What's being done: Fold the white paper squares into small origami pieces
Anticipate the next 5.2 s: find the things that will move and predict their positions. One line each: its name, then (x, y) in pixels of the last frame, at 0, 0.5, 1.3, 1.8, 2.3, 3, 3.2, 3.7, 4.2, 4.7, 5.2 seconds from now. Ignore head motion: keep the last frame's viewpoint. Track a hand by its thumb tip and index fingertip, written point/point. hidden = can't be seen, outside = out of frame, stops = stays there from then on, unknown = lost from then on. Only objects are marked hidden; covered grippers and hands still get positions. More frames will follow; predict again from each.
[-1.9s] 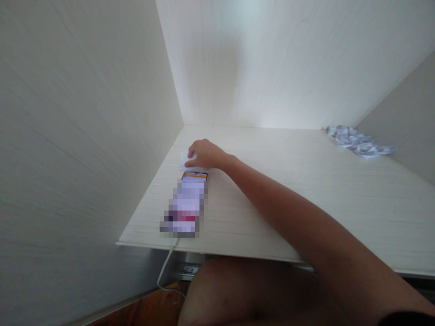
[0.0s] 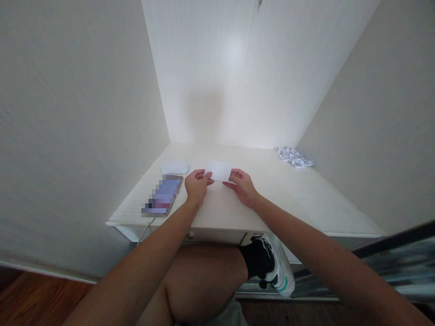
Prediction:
white paper square: (218, 171) (224, 177) (218, 181) (216, 178) (220, 185) stops
left hand: (213, 170)/(206, 171) (218, 171)/(213, 171) (209, 170)/(205, 170) (209, 174)/(208, 171) (222, 181)/(219, 177) (220, 180)/(218, 175) (220, 180)/(218, 176) (218, 179)/(216, 174) stops
right hand: (226, 176)/(229, 171) (225, 176)/(226, 176) (230, 183)/(223, 181) (224, 179)/(223, 185) (222, 179)/(225, 182) (223, 179)/(225, 177) stops

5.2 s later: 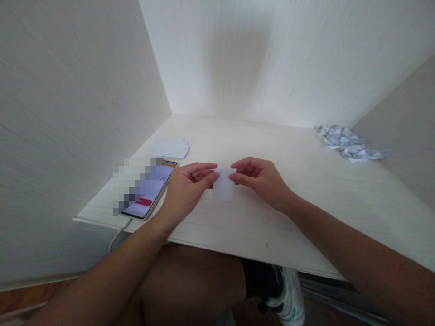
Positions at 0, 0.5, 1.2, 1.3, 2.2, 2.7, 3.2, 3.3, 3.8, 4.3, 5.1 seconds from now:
white paper square: (224, 185) (223, 185) (224, 184) (224, 184) (223, 185) (223, 188) (222, 189) (222, 189) (224, 192) (220, 193) (221, 187)
left hand: (221, 173)/(217, 165) (221, 173)/(217, 165) (223, 175)/(217, 168) (223, 175)/(217, 168) (222, 176)/(218, 167) (221, 178)/(220, 172) (225, 178)/(224, 175) (225, 178)/(223, 174) (227, 180)/(223, 169) (240, 190)/(234, 178) (243, 183)/(232, 166)
right hand: (229, 178)/(231, 169) (229, 177)/(231, 169) (229, 177)/(232, 168) (229, 177)/(231, 168) (230, 174)/(227, 171) (230, 177)/(227, 176) (229, 179)/(227, 167) (229, 178)/(226, 167) (233, 179)/(226, 167) (230, 183)/(221, 169) (232, 180)/(225, 166)

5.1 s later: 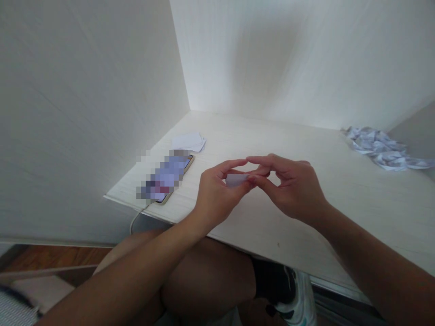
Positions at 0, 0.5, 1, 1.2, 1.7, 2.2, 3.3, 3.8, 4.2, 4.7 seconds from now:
white paper square: (237, 181) (236, 182) (238, 181) (240, 180) (244, 176) (257, 155) (248, 163) stops
left hand: (259, 179)/(249, 162) (258, 182)/(247, 166) (255, 185)/(245, 169) (256, 186)/(248, 172) (256, 191)/(249, 174) (258, 184)/(241, 165) (251, 181)/(238, 163) (252, 184)/(241, 166) (253, 182)/(245, 168) (242, 176)/(236, 162)
right hand: (249, 175)/(243, 161) (245, 180)/(239, 157) (243, 178)/(240, 155) (247, 173)/(246, 151) (255, 165)/(256, 145) (268, 150)/(271, 139) (249, 171)/(250, 153) (271, 148)/(273, 131) (251, 171)/(251, 158) (253, 167)/(253, 153)

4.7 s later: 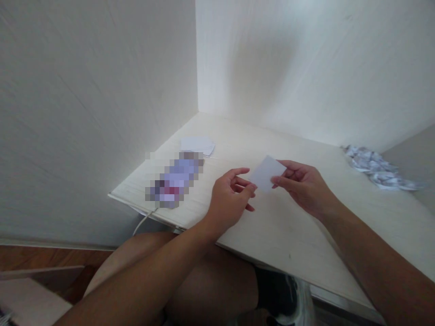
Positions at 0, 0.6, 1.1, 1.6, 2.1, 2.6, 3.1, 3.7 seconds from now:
left hand: (258, 185)/(250, 170) (263, 193)/(254, 176) (262, 193)/(254, 175) (263, 193)/(255, 176) (262, 194)/(253, 173) (264, 192)/(265, 193) stops
right hand: (270, 178)/(268, 163) (270, 180)/(268, 159) (269, 183)/(267, 158) (270, 183)/(267, 160) (273, 179)/(273, 157) (272, 180)/(272, 157) (271, 180)/(271, 158) (273, 179)/(274, 156)

